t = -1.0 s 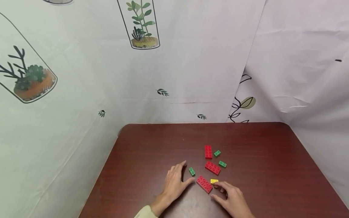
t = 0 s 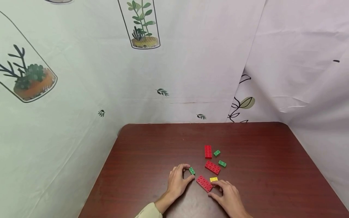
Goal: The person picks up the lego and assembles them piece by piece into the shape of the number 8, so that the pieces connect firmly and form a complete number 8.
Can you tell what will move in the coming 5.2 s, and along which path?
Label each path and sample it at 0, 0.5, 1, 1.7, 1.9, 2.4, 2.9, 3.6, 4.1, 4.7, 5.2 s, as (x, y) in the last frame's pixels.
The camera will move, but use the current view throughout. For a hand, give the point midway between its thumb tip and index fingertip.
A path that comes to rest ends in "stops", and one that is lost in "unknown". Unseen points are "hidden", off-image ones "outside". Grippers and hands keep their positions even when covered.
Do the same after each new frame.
small green lego brick: (192, 171) (191, 171) (191, 172) (192, 174) (193, 174) (195, 177) stops
left hand: (191, 174) (190, 174) (189, 174) (191, 176) (192, 177) (193, 180) stops
right hand: (208, 194) (207, 193) (208, 192) (208, 188) (208, 187) stops

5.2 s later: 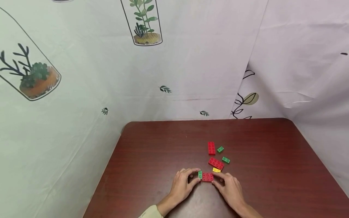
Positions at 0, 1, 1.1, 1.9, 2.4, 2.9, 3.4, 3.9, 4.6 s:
right hand: (211, 181) (216, 174) (216, 174) (220, 177) (221, 181) (221, 179) stops

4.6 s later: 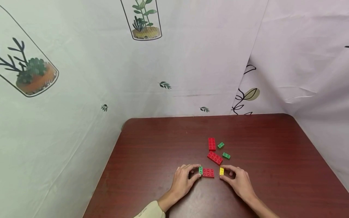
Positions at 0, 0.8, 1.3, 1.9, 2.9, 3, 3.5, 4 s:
small yellow lego brick: (221, 171) (217, 170) (214, 171) stops
right hand: (220, 175) (215, 174) (212, 174) stops

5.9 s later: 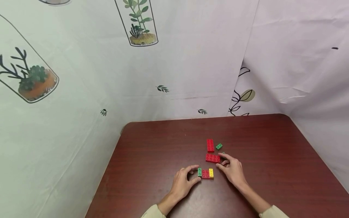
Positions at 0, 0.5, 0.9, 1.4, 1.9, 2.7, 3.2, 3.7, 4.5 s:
large red lego brick: (213, 159) (212, 158) (212, 158) (212, 159) (213, 161) (209, 165) (206, 170) stops
right hand: (216, 162) (216, 162) (216, 161) (215, 162) (217, 164) (212, 167) (209, 171) stops

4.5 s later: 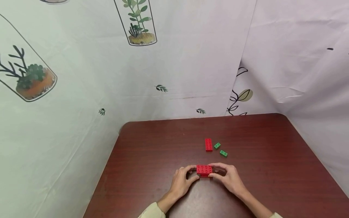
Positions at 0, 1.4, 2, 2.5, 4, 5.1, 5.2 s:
right hand: (207, 173) (206, 173) (206, 173) (206, 173) (224, 154) stops

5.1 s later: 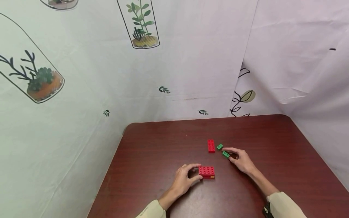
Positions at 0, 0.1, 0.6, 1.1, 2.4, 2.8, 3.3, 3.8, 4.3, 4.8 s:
small green lego brick: (226, 154) (226, 154) (225, 156) (224, 158) (213, 167) stops
right hand: (225, 155) (225, 156) (223, 158) (223, 160) (211, 171) stops

